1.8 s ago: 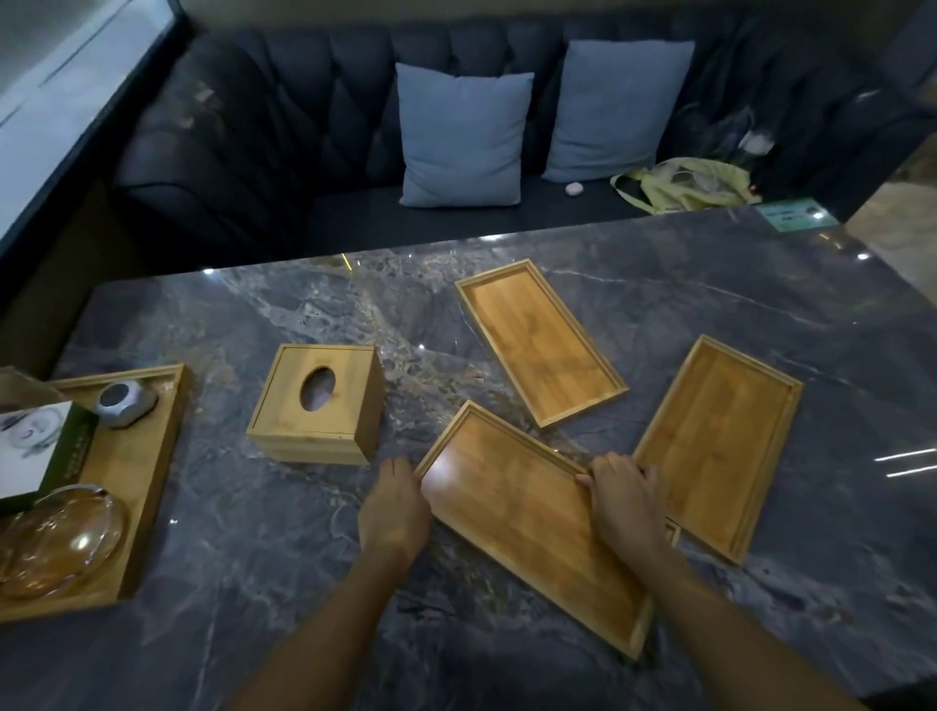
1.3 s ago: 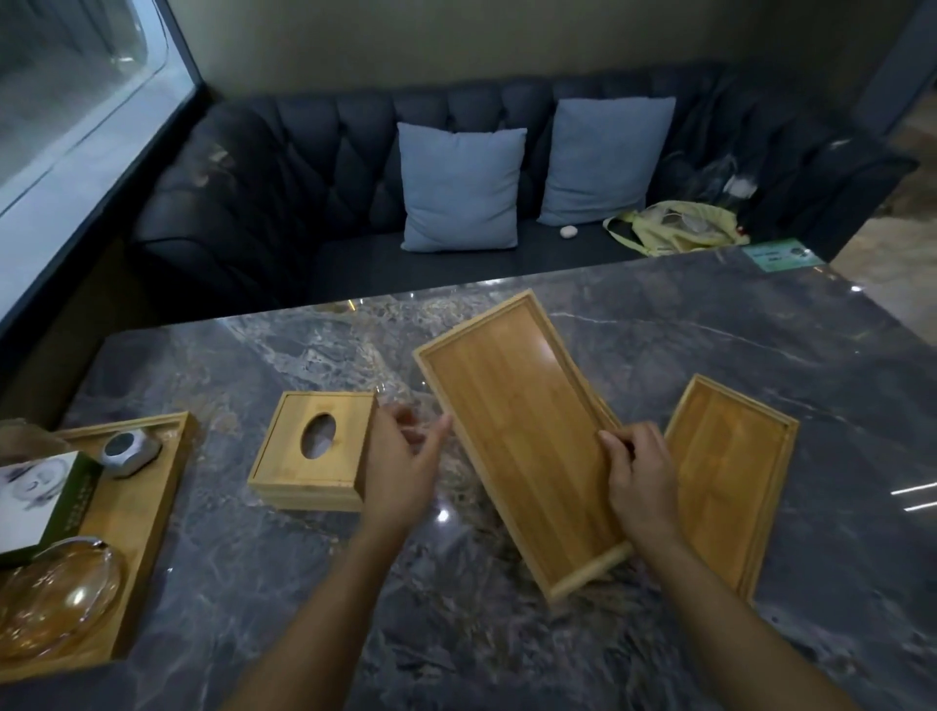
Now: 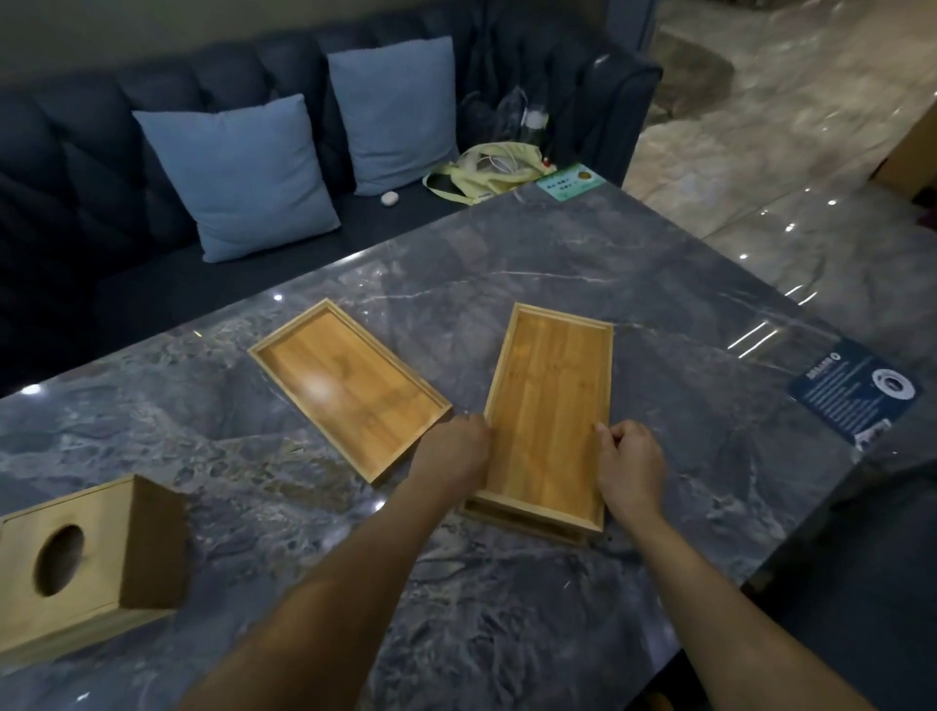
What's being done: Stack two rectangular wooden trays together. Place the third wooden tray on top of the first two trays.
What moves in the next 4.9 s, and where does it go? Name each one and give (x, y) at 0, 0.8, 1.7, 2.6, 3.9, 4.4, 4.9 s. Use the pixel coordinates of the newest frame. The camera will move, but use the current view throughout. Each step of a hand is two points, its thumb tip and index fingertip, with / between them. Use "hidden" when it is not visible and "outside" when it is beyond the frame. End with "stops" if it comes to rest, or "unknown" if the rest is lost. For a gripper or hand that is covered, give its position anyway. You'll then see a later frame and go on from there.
rectangular wooden tray: (548, 413) (542, 419) (556, 402) (573, 403) (573, 403) hidden hidden
rectangular wooden tray: (348, 387) (348, 387) (348, 387) (334, 388) (510, 363) (562, 390) (565, 395)
left hand: (479, 437)/(476, 434) (495, 528)/(492, 460) (501, 497)/(505, 480) (371, 435)/(325, 431) (453, 393)/(456, 419) (504, 418)/(495, 434) (518, 431)/(502, 422)
right hand: (605, 420)/(606, 442) (562, 486)/(587, 446) (609, 516)/(617, 514) (409, 410)/(428, 380) (565, 385)/(574, 406) (608, 420)/(618, 431) (601, 423)/(621, 406)

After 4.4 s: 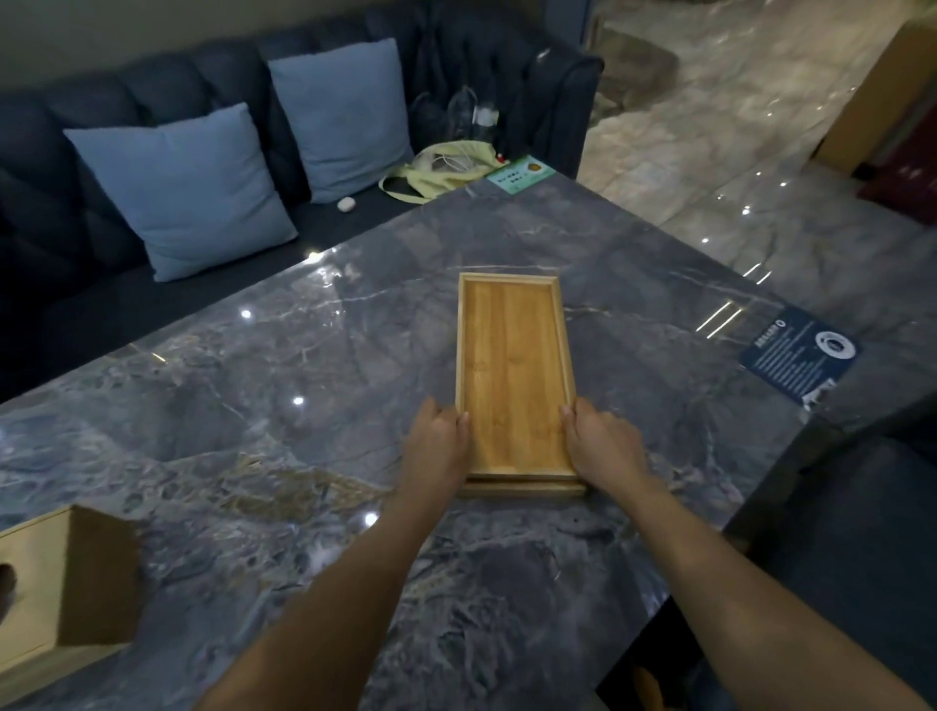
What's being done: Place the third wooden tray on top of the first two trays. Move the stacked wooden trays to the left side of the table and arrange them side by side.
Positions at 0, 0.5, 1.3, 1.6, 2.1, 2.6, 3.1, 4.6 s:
rectangular wooden tray: (514, 375) (516, 381) (519, 386) (518, 386) (518, 386) (516, 384) (487, 367) outside
left hand: (460, 409)/(455, 427) (476, 421)/(461, 414) (475, 485)/(468, 471) (475, 485)/(465, 470) (471, 433)/(443, 413) (472, 371)/(472, 359) (436, 355)/(444, 335) outside
right hand: (566, 403)/(578, 413) (558, 406)/(579, 388) (572, 486)/(574, 469) (574, 491)/(576, 475) (597, 421)/(600, 415) (549, 366)/(551, 356) (526, 350)/(522, 335) outside

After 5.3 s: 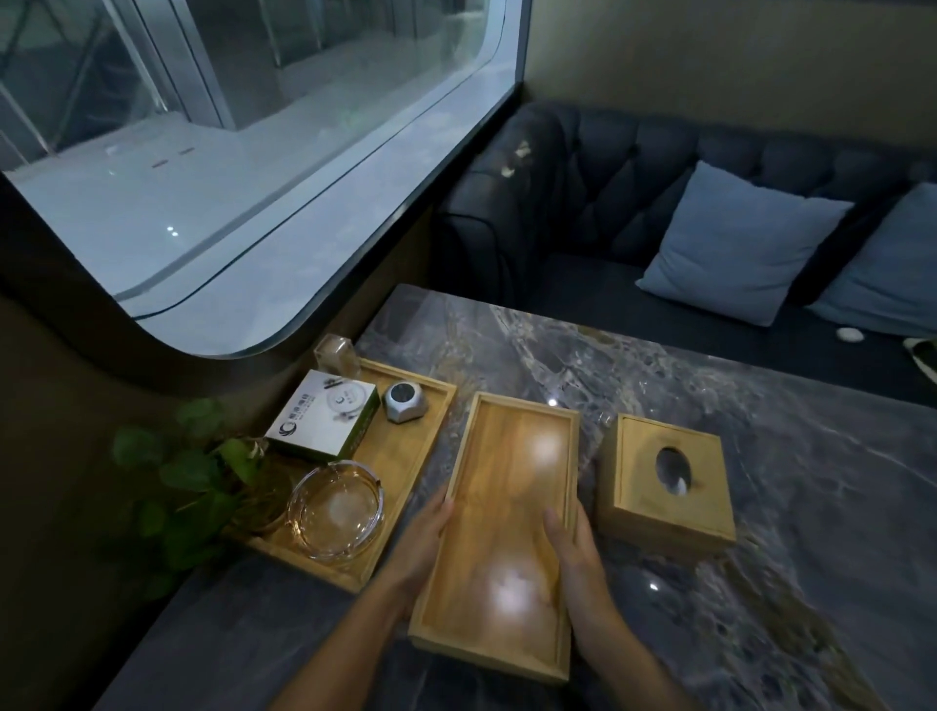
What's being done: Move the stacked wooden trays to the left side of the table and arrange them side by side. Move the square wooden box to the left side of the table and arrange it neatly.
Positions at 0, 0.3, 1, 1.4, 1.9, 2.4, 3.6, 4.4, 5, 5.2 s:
rectangular wooden tray: (507, 525) (496, 498) (465, 498) (468, 500) (467, 500) (464, 498) (471, 492) stops
square wooden tissue box: (666, 485) (666, 485) (666, 485) (666, 485) (666, 485) (666, 485) (640, 410) outside outside (239, 704)
left hand: (457, 499)/(472, 482) (452, 475)/(469, 458) (404, 495)/(415, 491) (333, 537)/(348, 567) (369, 570)/(385, 587) (367, 565)/(376, 605) (628, 436)/(594, 381) outside outside outside
right hand: (541, 502)/(552, 480) (527, 485)/(541, 464) (498, 488)/(531, 466) (515, 478)/(520, 466) (536, 400)/(538, 407) (527, 401)/(539, 402) (672, 409)/(657, 401) (151, 668)/(173, 591) (245, 700)/(271, 627) (282, 687)/(342, 629)

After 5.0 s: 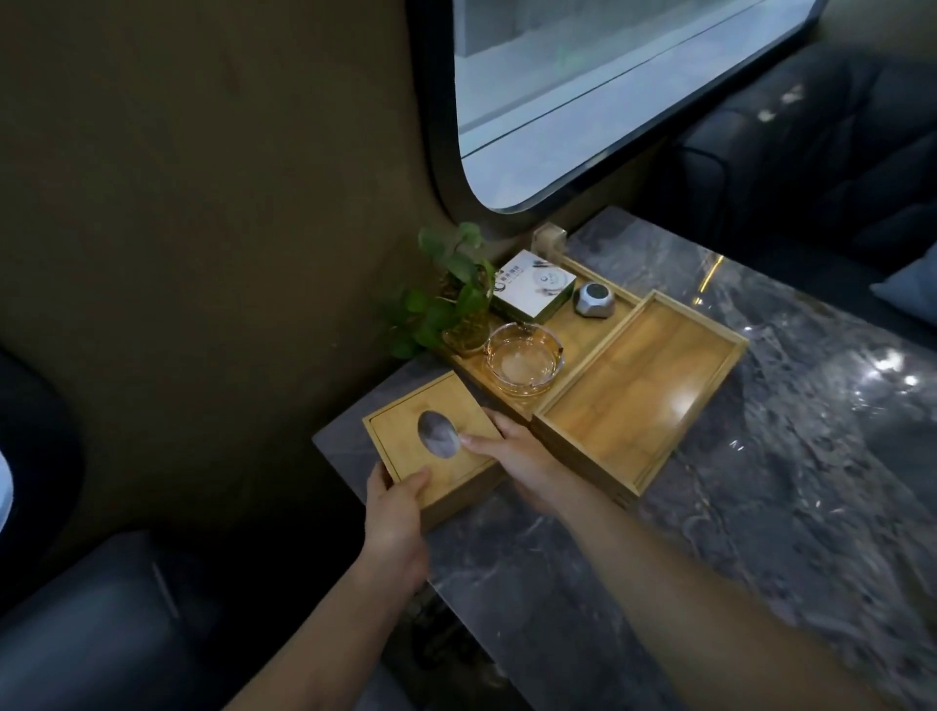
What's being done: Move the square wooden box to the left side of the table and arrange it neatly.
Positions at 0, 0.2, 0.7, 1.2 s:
square wooden tissue box: (438, 446) (440, 443) (458, 417) (460, 410)
left hand: (429, 466)/(405, 448) (415, 452)/(387, 450) (443, 421)/(405, 408) (446, 414)/(406, 406)
right hand: (452, 435)/(464, 411) (474, 442)/(506, 441) (490, 414)/(504, 427) (494, 403)/(498, 422)

